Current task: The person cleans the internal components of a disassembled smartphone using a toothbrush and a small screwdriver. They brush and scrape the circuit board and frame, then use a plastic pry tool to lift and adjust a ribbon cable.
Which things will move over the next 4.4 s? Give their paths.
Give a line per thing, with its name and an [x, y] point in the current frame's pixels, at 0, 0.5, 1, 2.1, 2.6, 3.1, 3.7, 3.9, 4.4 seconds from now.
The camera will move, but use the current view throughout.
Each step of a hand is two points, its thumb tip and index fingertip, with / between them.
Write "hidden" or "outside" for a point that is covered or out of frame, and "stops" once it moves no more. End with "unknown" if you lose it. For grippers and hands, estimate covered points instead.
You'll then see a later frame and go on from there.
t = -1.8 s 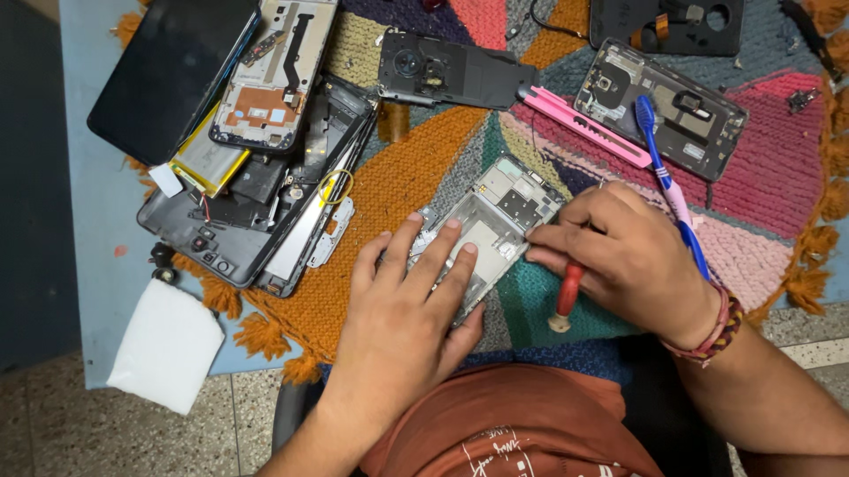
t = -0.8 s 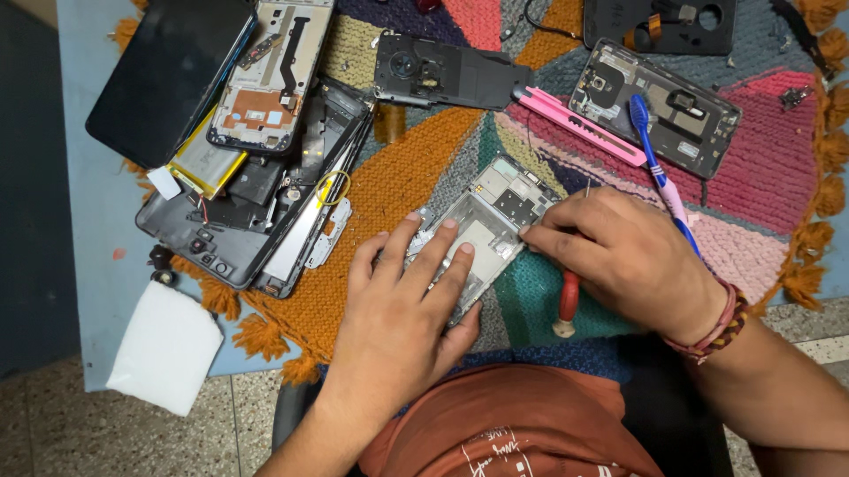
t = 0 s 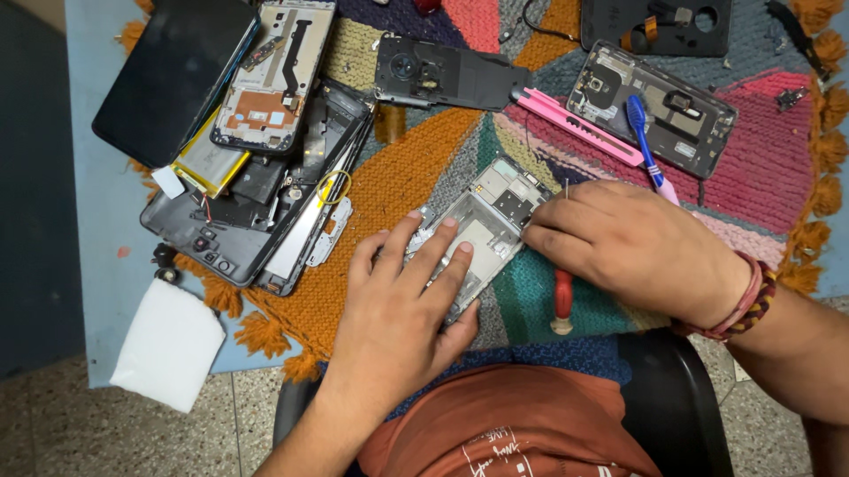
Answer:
small red-handled screwdriver: [562, 282] [559, 283] [559, 284] [565, 279] [566, 278] [563, 278] [563, 275] [572, 271] [573, 264]
right hand: [567, 262]/[531, 232] [557, 265]/[531, 236] [559, 264]/[529, 232] [562, 253]/[536, 225] [551, 251]/[537, 226] [560, 254]/[532, 228] [563, 256]/[535, 232] [562, 255]/[543, 232] [546, 251]/[539, 224]

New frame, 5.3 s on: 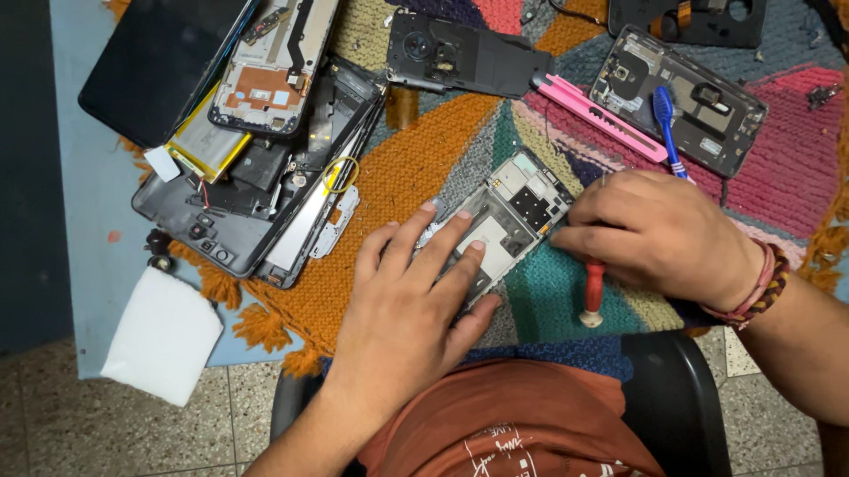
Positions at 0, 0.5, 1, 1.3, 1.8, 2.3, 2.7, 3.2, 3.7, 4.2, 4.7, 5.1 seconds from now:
small red-handled screwdriver: [594, 274] [583, 281] [580, 284] [579, 283] [581, 282] [575, 283] [572, 285] [574, 282] [572, 276] [566, 276] [560, 268] [558, 269]
right hand: [580, 259]/[560, 237] [581, 260]/[544, 233] [569, 263]/[541, 239] [572, 261]/[542, 235] [574, 257]/[546, 229] [574, 261]/[535, 227] [571, 261]/[539, 236] [573, 258]/[538, 234] stops

